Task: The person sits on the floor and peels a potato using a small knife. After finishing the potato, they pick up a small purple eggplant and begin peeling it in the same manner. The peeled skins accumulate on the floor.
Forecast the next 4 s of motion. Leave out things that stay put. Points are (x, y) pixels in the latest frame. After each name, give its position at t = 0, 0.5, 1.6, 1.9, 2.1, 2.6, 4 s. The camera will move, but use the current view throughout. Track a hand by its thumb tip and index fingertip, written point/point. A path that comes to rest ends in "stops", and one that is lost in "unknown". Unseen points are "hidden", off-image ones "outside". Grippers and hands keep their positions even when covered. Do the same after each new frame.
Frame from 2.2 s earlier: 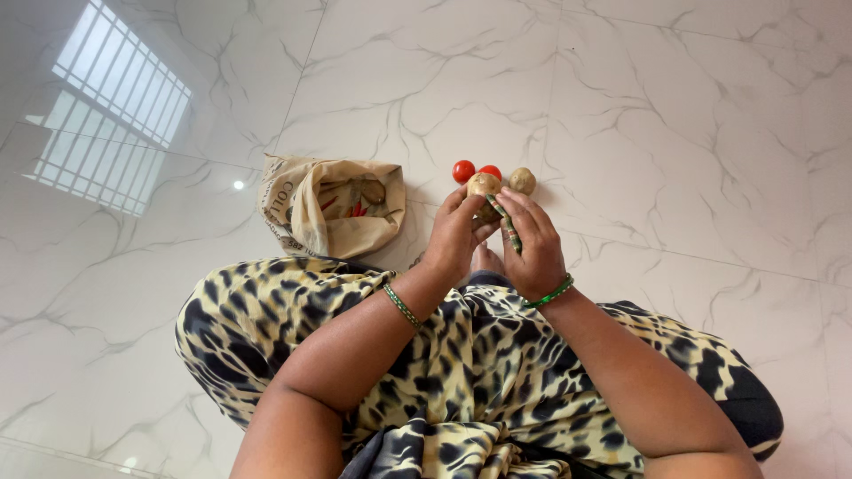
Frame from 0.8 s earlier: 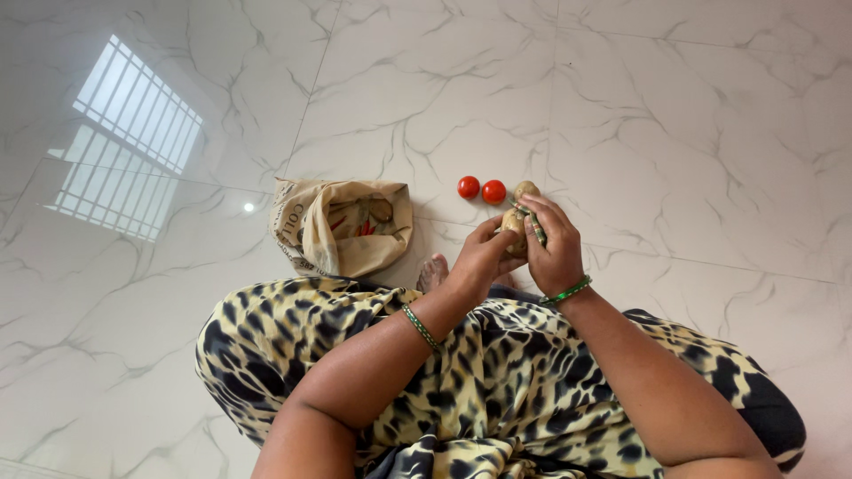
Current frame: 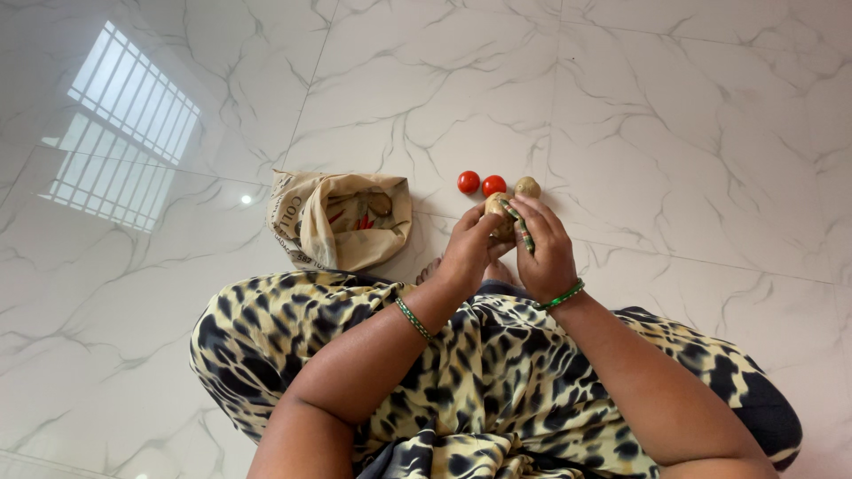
light brown potato: (499, 216) (483, 202) (501, 217) (487, 206) (499, 215) (490, 207) (486, 200)
small green patterned knife: (520, 225) (504, 230) (522, 221) (507, 229) (520, 220) (510, 227) (507, 227)
left hand: (496, 214)/(501, 204) (474, 200)/(480, 193) (498, 211)/(505, 205) (480, 203)/(487, 198) (495, 209)/(501, 206) (483, 206)/(486, 197) (478, 200)/(486, 197)
right hand: (521, 225)/(512, 201) (503, 233)/(496, 205) (518, 218)/(512, 196) (504, 228)/(497, 203) (518, 216)/(509, 194) (507, 225)/(500, 201) (506, 228)/(499, 203)

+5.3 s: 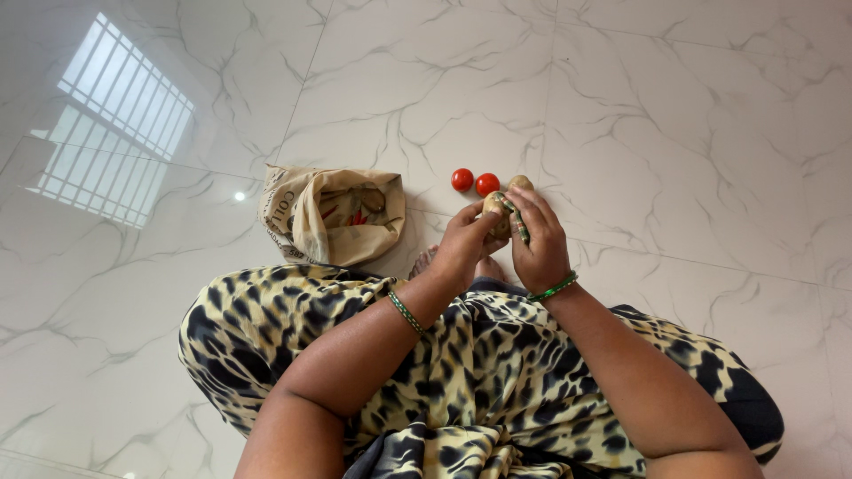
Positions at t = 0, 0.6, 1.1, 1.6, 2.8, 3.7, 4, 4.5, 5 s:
light brown potato: (498, 214) (482, 202) (498, 216) (486, 204) (483, 200) (482, 197) (499, 215) (488, 203) (486, 198)
small green patterned knife: (518, 218) (502, 227) (520, 217) (507, 226) (506, 227) (507, 224) (522, 217) (511, 223) (509, 224)
left hand: (495, 209)/(500, 203) (476, 200)/(487, 200) (498, 212)/(500, 207) (481, 203)/(488, 197) (480, 201)/(481, 195) (478, 198)/(482, 194) (500, 213)/(502, 205) (486, 201)/(489, 197) (481, 198)/(482, 193)
right hand: (515, 215)/(507, 192) (499, 226)/(493, 200) (515, 213)/(508, 193) (504, 224)/(496, 200) (503, 226)/(497, 201) (504, 223)/(496, 199) (518, 213)/(510, 192) (508, 221)/(501, 197) (507, 224)/(499, 198)

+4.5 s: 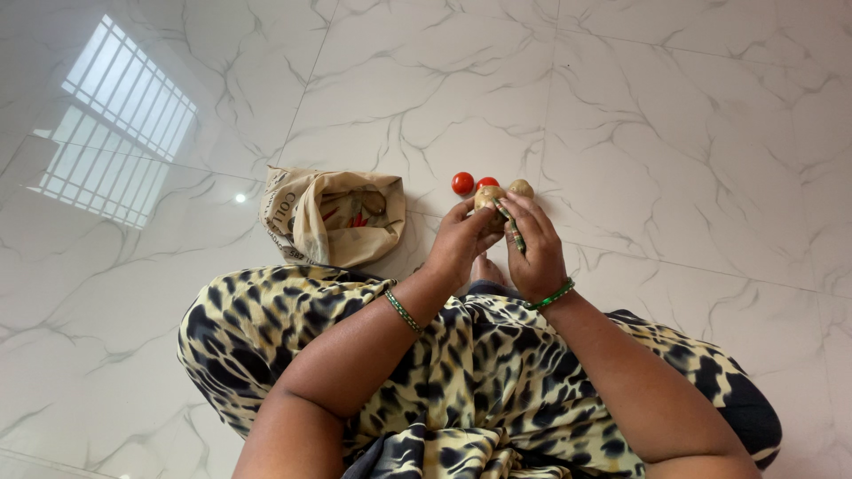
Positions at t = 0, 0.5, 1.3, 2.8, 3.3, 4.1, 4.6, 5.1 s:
light brown potato: (490, 206) (488, 201) (484, 201) (479, 200) (496, 211) (493, 209) (490, 211) (473, 199)
left hand: (488, 204)/(491, 200) (483, 201)/(484, 196) (480, 198)/(484, 195) (476, 198)/(479, 194) (495, 209)/(499, 205) (494, 207)/(498, 201) (490, 208)/(493, 204) (467, 197)/(472, 193)
right hand: (510, 224)/(503, 200) (509, 227)/(501, 201) (505, 226)/(498, 201) (501, 227)/(493, 202) (515, 218)/(509, 194) (513, 217)/(507, 195) (512, 216)/(505, 195) (494, 230)/(487, 207)

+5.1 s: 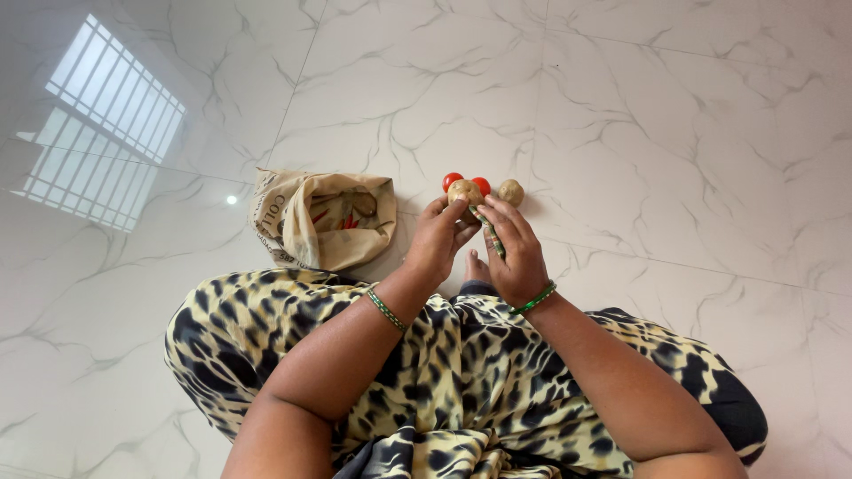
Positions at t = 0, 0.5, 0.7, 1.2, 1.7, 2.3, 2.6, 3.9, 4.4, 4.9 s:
light brown potato: (466, 198) (486, 208) (474, 201) (478, 203) (485, 209) (482, 209) (475, 202) (489, 215) (474, 204) (470, 201)
small green patterned knife: (490, 232) (509, 222) (498, 226) (502, 225) (507, 221) (506, 224) (499, 227) (512, 218) (498, 227) (495, 229)
left hand: (460, 196)/(466, 192) (484, 206)/(490, 203) (470, 200)/(475, 196) (475, 203)/(481, 198) (483, 207)/(488, 200) (481, 208)/(485, 202) (472, 202)/(477, 198) (490, 213)/(491, 208) (472, 204)/(475, 199) (465, 204)/(466, 197)
right hand: (487, 230)/(479, 206) (505, 221)/(497, 197) (495, 225)/(489, 201) (497, 223)/(491, 198) (503, 220)/(497, 196) (501, 222)/(494, 198) (496, 227)/(489, 200) (508, 214)/(501, 193) (494, 225)/(487, 200) (491, 229)/(485, 204)

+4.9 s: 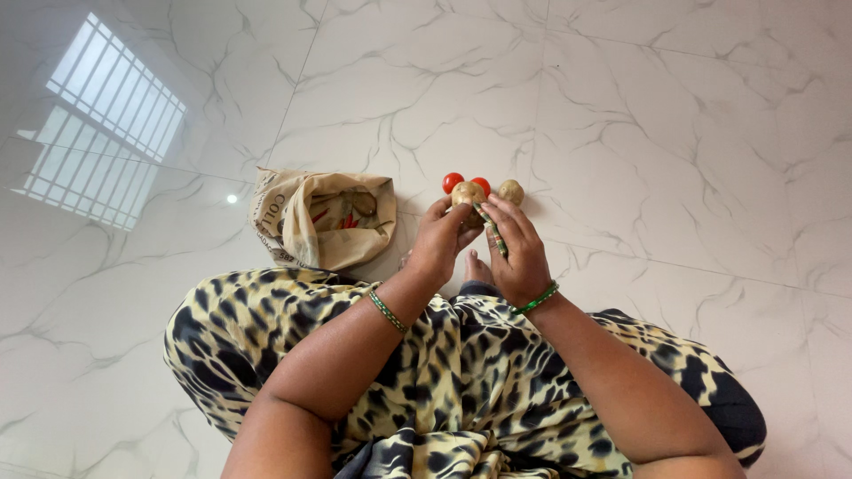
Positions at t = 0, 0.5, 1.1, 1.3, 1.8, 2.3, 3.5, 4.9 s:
light brown potato: (469, 201) (485, 218) (473, 198) (484, 207) (474, 203) (489, 217) (492, 217) (472, 205)
small green patterned knife: (494, 229) (508, 219) (496, 229) (507, 222) (498, 229) (512, 219) (510, 218) (491, 231)
left hand: (464, 204)/(465, 197) (484, 216)/(482, 208) (469, 201)/(471, 190) (483, 208)/(485, 194) (472, 200)/(473, 191) (487, 211)/(490, 204) (490, 213)/(494, 205) (466, 204)/(470, 198)
right hand: (490, 230)/(484, 205) (505, 217)/(498, 196) (495, 229)/(486, 204) (503, 221)/(496, 196) (494, 228)/(485, 202) (508, 215)/(501, 192) (508, 216)/(500, 193) (490, 232)/(480, 208)

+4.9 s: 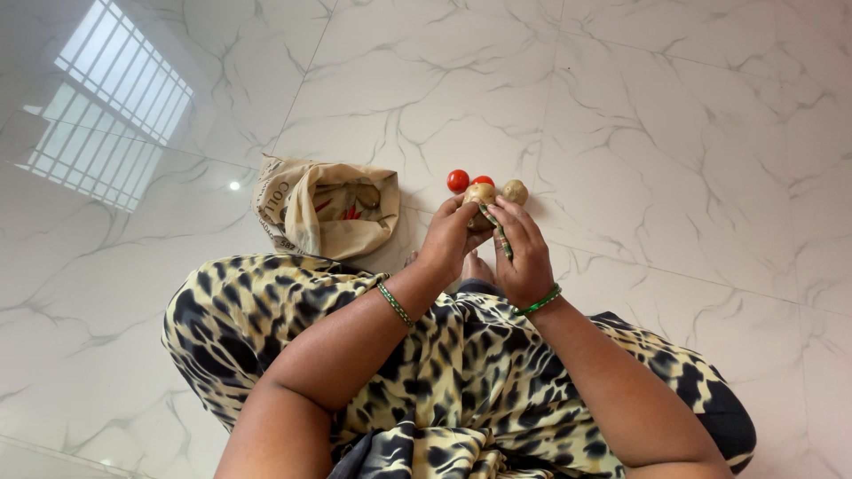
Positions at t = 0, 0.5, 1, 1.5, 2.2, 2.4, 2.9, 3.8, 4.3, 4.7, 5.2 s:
light brown potato: (479, 204) (485, 207) (493, 213) (493, 214) (492, 214) (479, 203) (493, 217) (490, 217) (484, 208) stops
small green patterned knife: (499, 230) (509, 226) (517, 218) (517, 218) (513, 219) (502, 224) (515, 219) stops
left hand: (474, 202)/(478, 196) (487, 207)/(483, 195) (489, 208)/(499, 206) (488, 205)/(500, 207) (485, 206)/(498, 215) (474, 202)/(486, 203) (486, 212)/(497, 214) (491, 209)/(499, 209) (477, 199)/(489, 202) (483, 203)/(492, 201) (483, 204)/(493, 205)
right hand: (498, 231)/(490, 207) (506, 224)/(497, 201) (513, 215)/(506, 193) (513, 215)/(507, 191) (509, 218)/(501, 195) (500, 225)/(493, 198) (510, 218)/(501, 196) stops

